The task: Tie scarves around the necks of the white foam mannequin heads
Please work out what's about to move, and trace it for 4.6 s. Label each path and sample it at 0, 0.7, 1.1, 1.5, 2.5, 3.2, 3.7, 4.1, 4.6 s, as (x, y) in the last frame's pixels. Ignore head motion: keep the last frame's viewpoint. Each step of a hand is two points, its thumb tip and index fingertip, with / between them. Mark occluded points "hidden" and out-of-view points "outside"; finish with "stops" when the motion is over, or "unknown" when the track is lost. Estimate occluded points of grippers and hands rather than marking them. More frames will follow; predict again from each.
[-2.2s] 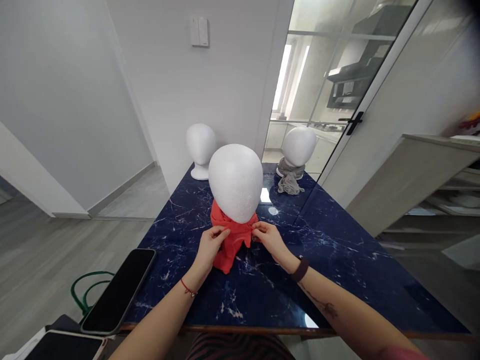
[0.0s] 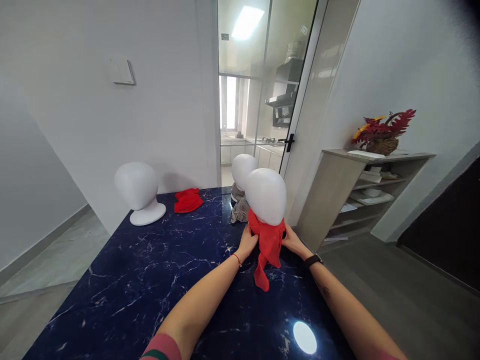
left hand: (258, 235)/(258, 222) (215, 282)/(221, 268) (167, 290)/(172, 293) (159, 286)/(163, 283) (154, 250)/(156, 243) (151, 214)/(131, 213) (156, 213)/(136, 210) (155, 212)/(131, 208) (154, 213)/(136, 210)
right hand: (272, 238)/(275, 219) (276, 258)/(282, 242) (180, 328)/(176, 302) (172, 317)/(170, 308) (172, 318)/(167, 314) (180, 213)/(186, 201) (182, 210)/(187, 206) (183, 211)/(188, 202) (184, 209)/(188, 206)

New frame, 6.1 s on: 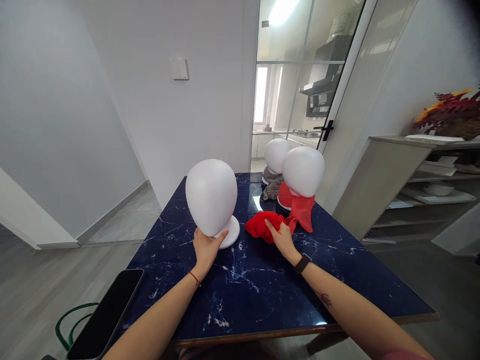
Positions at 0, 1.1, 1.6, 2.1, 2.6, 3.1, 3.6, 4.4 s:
bright red scarf: (265, 225) (264, 230) (260, 233) (257, 236) (246, 240) (265, 225) (253, 238) (261, 253)
right hand: (266, 220)/(263, 218) (278, 215)/(269, 214) unknown

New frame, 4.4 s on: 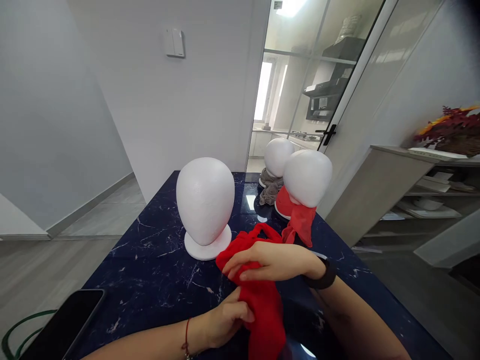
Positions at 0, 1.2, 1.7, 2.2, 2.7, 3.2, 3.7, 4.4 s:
bright red scarf: (257, 285) hidden (212, 151) (244, 201) (243, 240) (233, 258) (229, 261) (211, 273)

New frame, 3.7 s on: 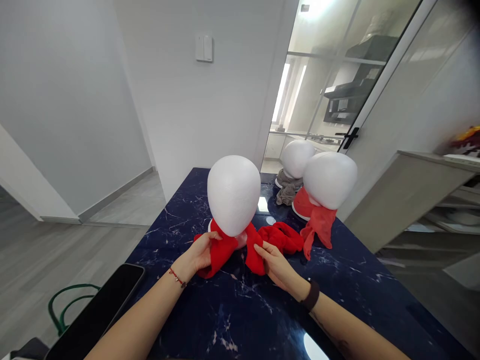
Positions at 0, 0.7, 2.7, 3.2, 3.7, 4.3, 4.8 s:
bright red scarf: (253, 250) (237, 259) (202, 273) (206, 271) (228, 279) (278, 219) (266, 239)
right hand: (255, 245)/(250, 248) (234, 300)/(235, 294) (165, 252)/(170, 233) (182, 221)/(169, 238) (222, 313)/(210, 308) unknown

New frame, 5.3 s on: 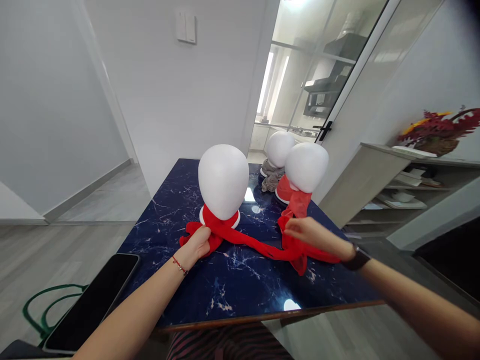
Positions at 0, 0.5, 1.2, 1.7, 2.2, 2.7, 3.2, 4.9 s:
bright red scarf: (244, 240) (242, 239) (242, 231) (243, 219) (221, 192) (226, 225) (244, 212) (207, 234)
right hand: (289, 234)/(293, 238) (281, 233)/(280, 238) (264, 240)/(264, 229) (327, 186)/(314, 201) (231, 116)/(233, 120) unknown

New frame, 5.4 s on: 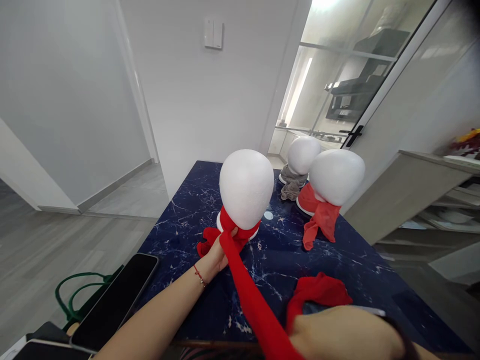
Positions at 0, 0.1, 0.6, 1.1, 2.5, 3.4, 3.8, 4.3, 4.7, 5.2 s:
bright red scarf: (235, 260) (242, 253) (238, 211) (234, 231) (243, 240) (233, 254) (237, 250) (236, 243) (243, 253) (246, 253)
left hand: (239, 227)/(242, 221) (238, 227)/(240, 224) (239, 228)/(238, 222) (246, 233)/(243, 223) (223, 241)/(223, 244) (226, 250)/(233, 253) (228, 267)/(235, 262) (190, 243)/(188, 235) (221, 262)/(224, 252) (237, 250)/(250, 232)

